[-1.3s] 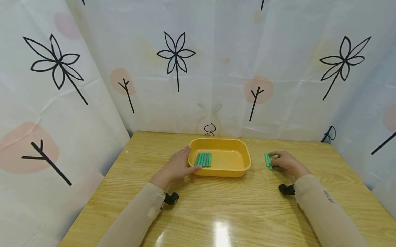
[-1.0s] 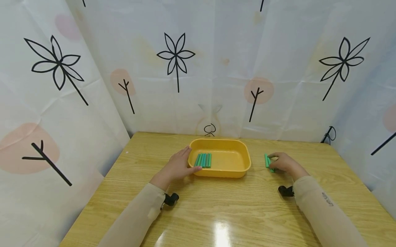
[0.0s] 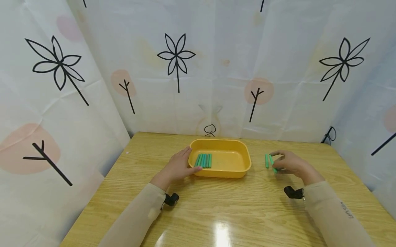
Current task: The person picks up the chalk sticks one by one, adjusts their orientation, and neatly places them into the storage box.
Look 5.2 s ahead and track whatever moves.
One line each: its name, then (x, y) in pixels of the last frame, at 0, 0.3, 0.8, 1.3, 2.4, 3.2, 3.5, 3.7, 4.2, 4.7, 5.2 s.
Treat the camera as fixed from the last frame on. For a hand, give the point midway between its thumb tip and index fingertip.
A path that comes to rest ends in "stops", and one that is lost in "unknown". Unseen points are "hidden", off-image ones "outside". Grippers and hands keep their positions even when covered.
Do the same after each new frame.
green chalk stick: (273, 163) (271, 159) (262, 151) (247, 143) (221, 153) (217, 159) (213, 160) stops
right hand: (271, 160) (268, 154) (260, 147) (246, 138) (220, 150) (216, 157) (216, 157) (217, 156) (220, 152) (231, 147) (249, 145)

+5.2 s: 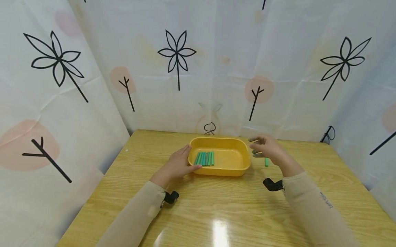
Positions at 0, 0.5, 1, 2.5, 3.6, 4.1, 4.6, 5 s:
green chalk stick: (267, 161) (267, 161) (267, 161) (267, 159) (267, 164) (265, 157) (256, 149) (243, 143)
right hand: (249, 143) (266, 145) (271, 147) (265, 159) (265, 161) (263, 152) (255, 144) (242, 140)

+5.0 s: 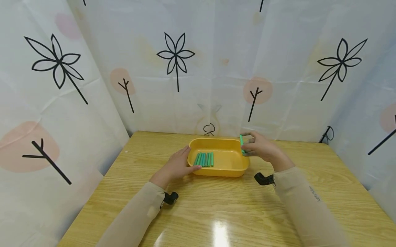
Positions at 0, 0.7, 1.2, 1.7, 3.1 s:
green chalk stick: (242, 144) (223, 152) (219, 157) (217, 158) (215, 159)
right hand: (241, 141) (222, 150) (217, 155) (216, 156) (220, 156)

